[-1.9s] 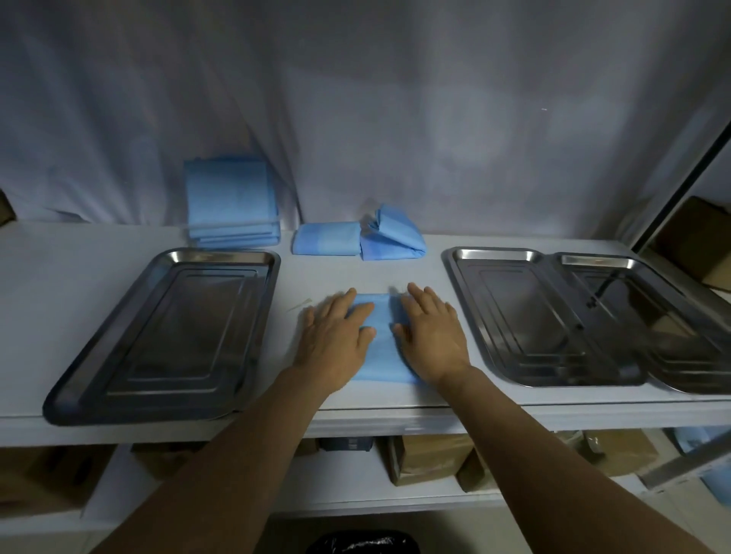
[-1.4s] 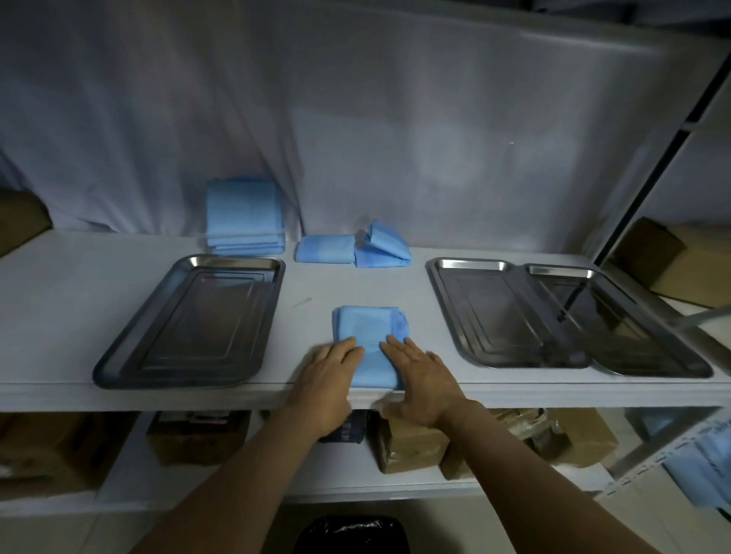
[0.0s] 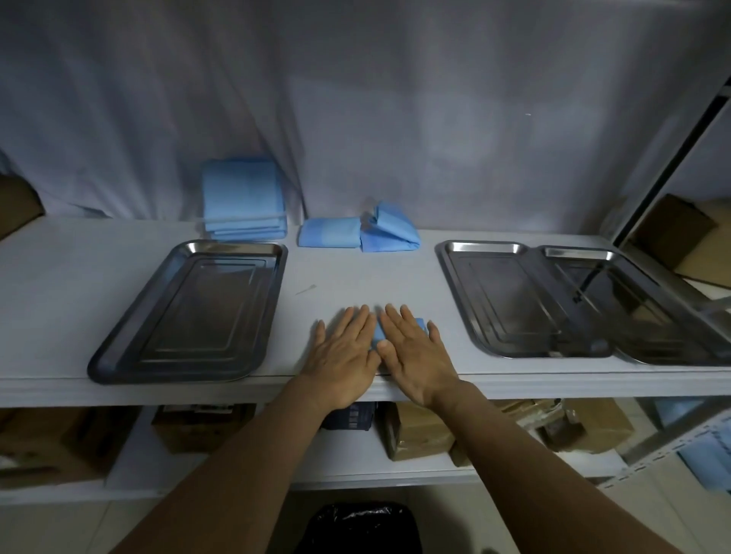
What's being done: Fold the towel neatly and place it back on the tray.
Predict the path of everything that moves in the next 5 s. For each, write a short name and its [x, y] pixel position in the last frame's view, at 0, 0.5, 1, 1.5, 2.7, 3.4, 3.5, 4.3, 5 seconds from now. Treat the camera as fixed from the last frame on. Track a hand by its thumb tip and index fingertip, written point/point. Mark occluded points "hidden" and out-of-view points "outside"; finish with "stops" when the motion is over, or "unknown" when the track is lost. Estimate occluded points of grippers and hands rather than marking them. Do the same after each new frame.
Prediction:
blue folded towel: [380, 335] [373, 311] [374, 310] [374, 316] [374, 316] [374, 316] [374, 316] [374, 316] [373, 332]
loosely folded blue towel: [391, 230] [391, 230] [391, 230] [388, 226] [346, 204] [353, 207] [358, 209] [377, 273] [377, 288]
small blue folded towel: [330, 233] [330, 233] [330, 233] [330, 233] [330, 233] [349, 234] [355, 238] [375, 306] [374, 319]
left hand: [378, 343]/[373, 307] [365, 313]/[351, 280] [349, 290]/[350, 281] [350, 228]/[364, 210] [313, 195]/[313, 217] [341, 206]/[332, 209] [345, 198]/[337, 204] [367, 271]/[343, 282] [362, 293]/[353, 307]
right hand: [378, 338]/[380, 306] [382, 320]/[388, 286] [392, 284]/[389, 284] [426, 230]/[425, 227] [359, 208]/[359, 224] [357, 215]/[368, 207] [364, 218]/[373, 204] [383, 265]/[397, 278] [381, 286]/[390, 301]

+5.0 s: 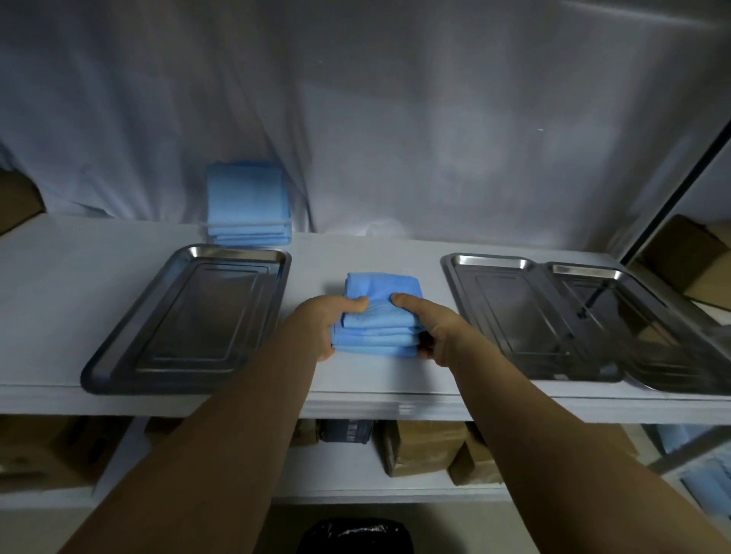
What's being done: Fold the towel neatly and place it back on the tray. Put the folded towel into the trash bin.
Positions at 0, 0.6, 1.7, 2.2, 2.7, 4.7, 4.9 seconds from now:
blue folded towel: [376, 346] [385, 460] outside outside outside stops
loosely folded blue towel: [383, 302] [399, 425] outside outside outside stops
small blue folded towel: [379, 335] [393, 492] outside outside outside stops
black trash bag with red drawstring: [356, 537] [356, 537] [356, 537] [356, 537] [356, 537] outside outside
left hand: [368, 306]/[358, 321] [383, 445]/[368, 459] outside outside outside outside outside
right hand: [387, 300]/[396, 316] [408, 421]/[405, 428] unknown

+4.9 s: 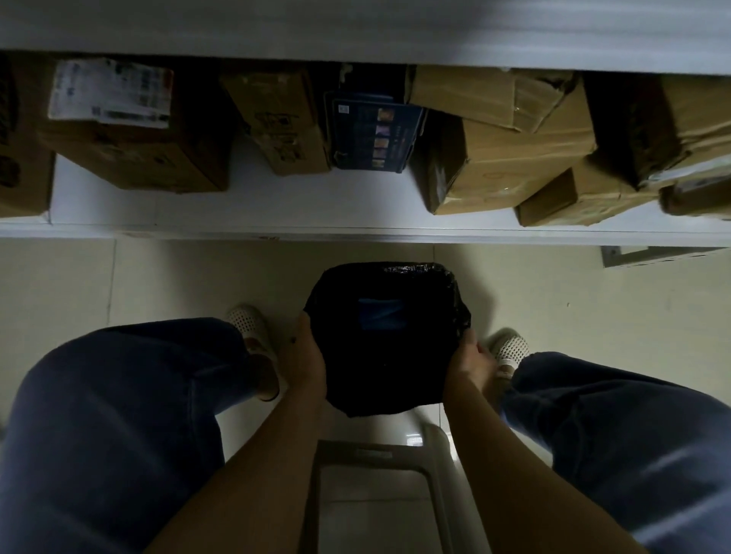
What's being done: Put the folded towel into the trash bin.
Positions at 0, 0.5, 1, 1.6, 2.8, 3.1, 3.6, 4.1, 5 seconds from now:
black trash bag with red drawstring: [387, 338] [386, 324] [394, 325] [397, 357] [387, 346] [385, 348] [384, 345] [396, 347] [413, 378]
left hand: [308, 317]/[310, 333] [312, 293]/[317, 290] [325, 289]/[324, 285] [320, 325]/[326, 324] [317, 306]/[308, 305] [326, 305]/[310, 333] [327, 287]/[319, 323] [357, 324]/[360, 306] [422, 333]/[413, 347]
right hand: [466, 334]/[447, 345] [454, 301]/[448, 307] [482, 312]/[471, 301] [359, 346]/[353, 306] [330, 313]/[333, 307] [343, 313]/[346, 306] [426, 353]/[423, 357] [432, 325]/[435, 319] [452, 279]/[454, 283]

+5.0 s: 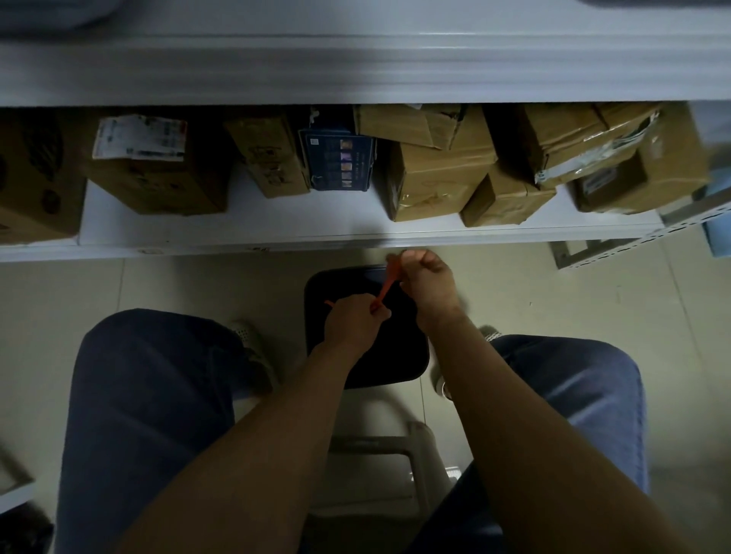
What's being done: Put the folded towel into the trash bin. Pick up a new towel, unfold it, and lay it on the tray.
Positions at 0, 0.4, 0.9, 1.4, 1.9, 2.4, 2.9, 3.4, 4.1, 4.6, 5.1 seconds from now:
black trash bag with red drawstring: [377, 337] [376, 333] [365, 337] [368, 349] [361, 350] [365, 351] [366, 350] [362, 347] [361, 327] [363, 338] [365, 352]
left hand: [385, 307]/[380, 320] [374, 315]/[372, 319] [326, 242]/[342, 255] [391, 268]/[404, 263] [369, 267]/[381, 284] [362, 296]/[369, 288] [359, 267]/[361, 263] [364, 272]/[364, 271] [298, 309]/[301, 308] unknown
right hand: [402, 258]/[401, 258] [443, 236]/[440, 239] [416, 222]/[413, 216] [361, 265]/[346, 248] [371, 266]/[370, 263] [379, 286]/[372, 284] [366, 261]/[352, 285] [359, 281]/[365, 290] [428, 309]/[418, 304] unknown

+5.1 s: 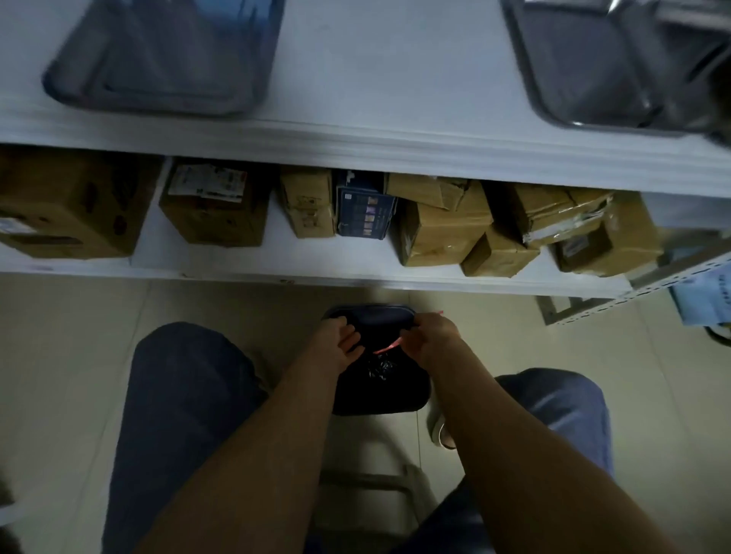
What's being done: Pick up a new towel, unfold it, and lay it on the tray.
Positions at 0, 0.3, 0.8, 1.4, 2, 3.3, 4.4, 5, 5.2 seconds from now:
black trash bag with red drawstring: [382, 368] [386, 328] stops
blue and white towel pad: hidden outside outside outside outside outside [392, 140] [395, 155] [392, 160]
left hand: [350, 320]/[354, 326] [340, 281]/[345, 281] [216, 47]/[220, 51] outside outside outside [328, 151]/[331, 141] [408, 133]/[392, 152] [363, 109]/[362, 130]
right hand: [414, 323]/[414, 319] [391, 272]/[388, 273] [326, 40]/[311, 44] outside outside outside [441, 129]/[455, 88] [396, 179]/[380, 145] [409, 94]/[400, 106]

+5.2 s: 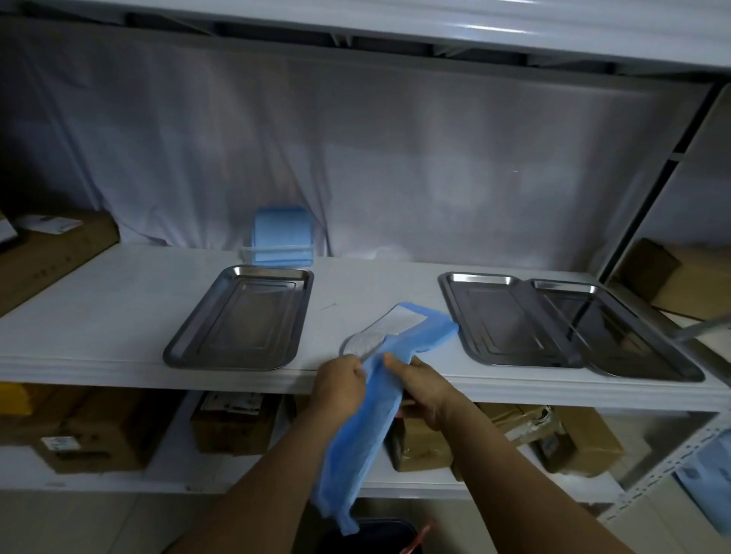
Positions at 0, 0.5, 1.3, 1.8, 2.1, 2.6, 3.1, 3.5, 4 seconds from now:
blue and white towel pad: [375, 394] [380, 371] [388, 369] [382, 361] [368, 361] [372, 353] [391, 351] [368, 350] [379, 350]
left hand: [355, 365]/[355, 375] [304, 336]/[313, 330] [348, 331]/[360, 309] [326, 306]/[331, 284] [419, 328]/[407, 317] [419, 336]/[408, 313] [398, 288]/[404, 311] [356, 337]/[358, 331] [388, 317]/[372, 324]
right hand: [381, 360]/[378, 363] [432, 320]/[432, 302] [429, 341]/[425, 340] [464, 302]/[474, 289] [438, 302]/[439, 291] [443, 302]/[438, 304] [429, 295]/[419, 289] [419, 336]/[426, 348] [423, 317]/[433, 315]

